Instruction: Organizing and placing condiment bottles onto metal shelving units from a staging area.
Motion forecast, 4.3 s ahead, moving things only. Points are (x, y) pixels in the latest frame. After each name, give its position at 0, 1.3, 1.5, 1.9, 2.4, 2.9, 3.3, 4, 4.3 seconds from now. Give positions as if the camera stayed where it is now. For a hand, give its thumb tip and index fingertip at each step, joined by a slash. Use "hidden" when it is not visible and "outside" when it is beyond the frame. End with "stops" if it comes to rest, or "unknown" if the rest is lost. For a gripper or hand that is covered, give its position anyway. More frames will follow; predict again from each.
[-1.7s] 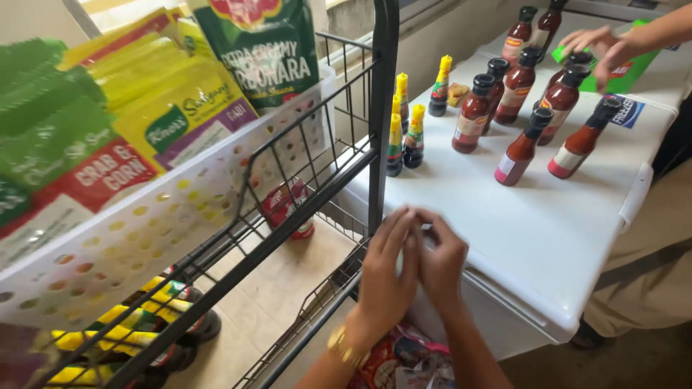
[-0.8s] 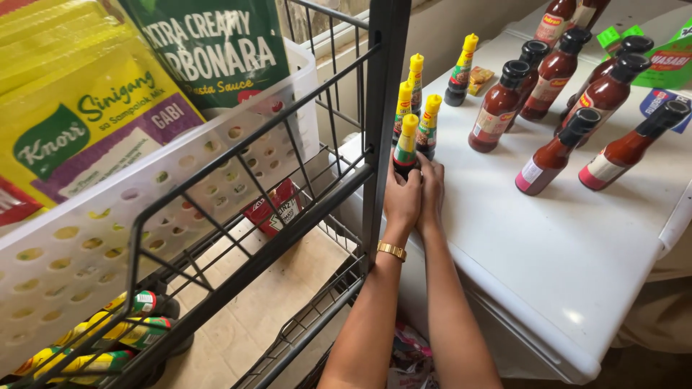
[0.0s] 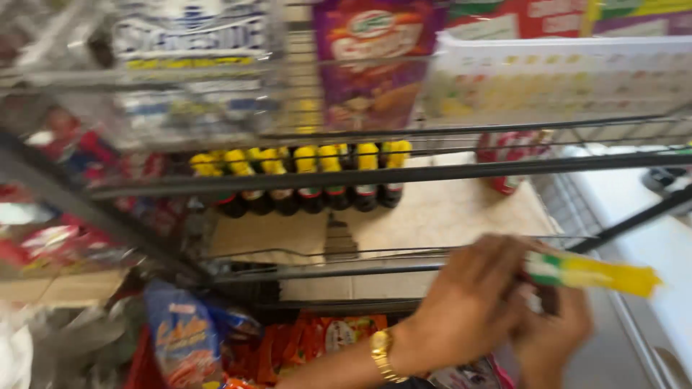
small yellow-capped seasoning bottle: (578, 274) (183, 202) (183, 204) (189, 205) hidden hidden hidden hidden hidden
left hand: (524, 296)/(522, 249) (209, 226)/(187, 206) (208, 226)/(192, 209) (216, 225)/(205, 206) (423, 282)/(430, 267) outside outside outside outside
right hand: (514, 291)/(532, 268) (217, 217)/(222, 207) (216, 217)/(220, 207) (227, 212)/(226, 201) (455, 310)/(449, 276) outside outside outside outside

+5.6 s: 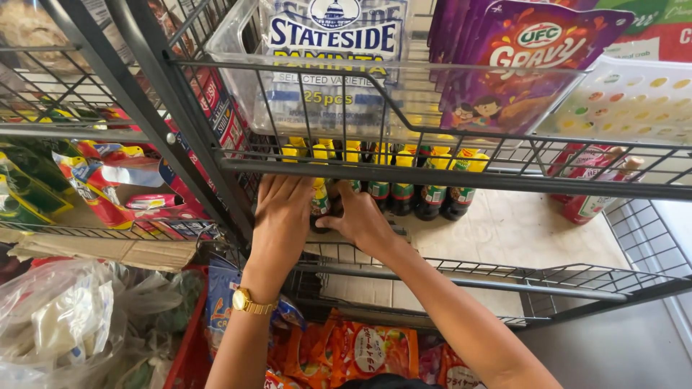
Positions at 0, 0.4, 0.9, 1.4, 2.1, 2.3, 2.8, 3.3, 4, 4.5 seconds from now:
left hand: (308, 194)/(313, 170) (328, 198)/(324, 171) (633, 310)/(673, 302) outside outside outside outside outside outside outside
right hand: (318, 226)/(338, 192) (339, 224)/(355, 187) outside outside outside outside outside outside outside unknown

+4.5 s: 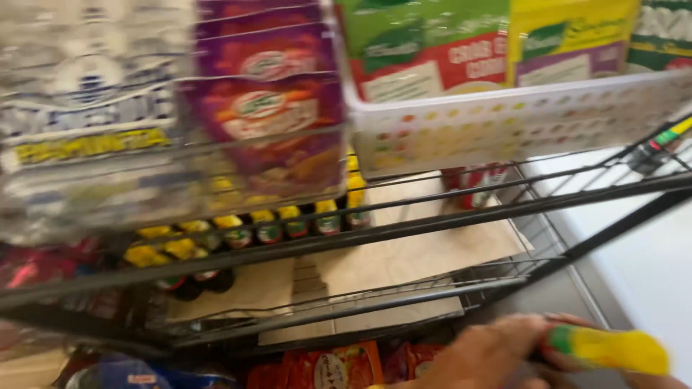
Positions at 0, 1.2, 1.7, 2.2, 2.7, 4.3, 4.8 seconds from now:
small yellow-capped seasoning bottle: (592, 347) (195, 266) (197, 275) hidden hidden (213, 298) hidden
small yellow-capped seasoning bottle: (660, 148) (660, 148) (660, 148) (660, 148) (660, 148) (597, 388) (247, 287)
left hand: (531, 378)/(527, 324) (202, 313)/(188, 297) (200, 317)/(188, 303) (372, 320)/(373, 299) outside outside/(525, 372) (207, 315)/(195, 291)

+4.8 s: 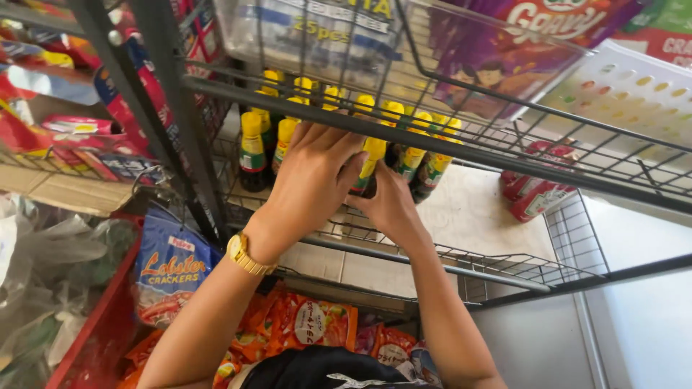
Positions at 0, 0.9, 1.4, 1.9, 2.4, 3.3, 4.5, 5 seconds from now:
small yellow-capped seasoning bottle: (368, 165) (354, 176) (349, 174) (352, 183) stops
small yellow-capped seasoning bottle: outside outside outside outside outside outside (484, 278) (377, 186)
left hand: (362, 159)/(364, 133) (341, 171)/(356, 136) (353, 168)/(359, 144) (525, 285)/(552, 272) outside outside (470, 289)/(475, 246) (365, 182)/(378, 152)
right hand: (344, 197)/(366, 165) (334, 203)/(371, 160) (339, 202)/(373, 151) (533, 297)/(540, 259) outside outside (465, 296)/(485, 251) (372, 209)/(396, 165)

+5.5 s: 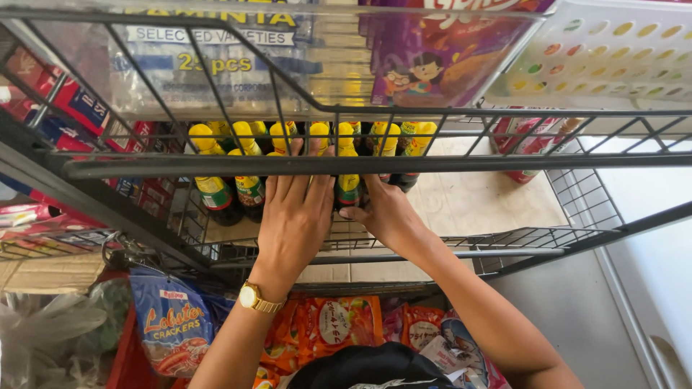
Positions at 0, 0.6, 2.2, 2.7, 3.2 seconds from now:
left hand: (328, 185)/(328, 150) (414, 223)/(424, 205) (377, 311)/(383, 306) (349, 307)/(358, 299) (383, 311)/(386, 314)
right hand: (342, 212)/(359, 160) (468, 237)/(473, 219) unknown

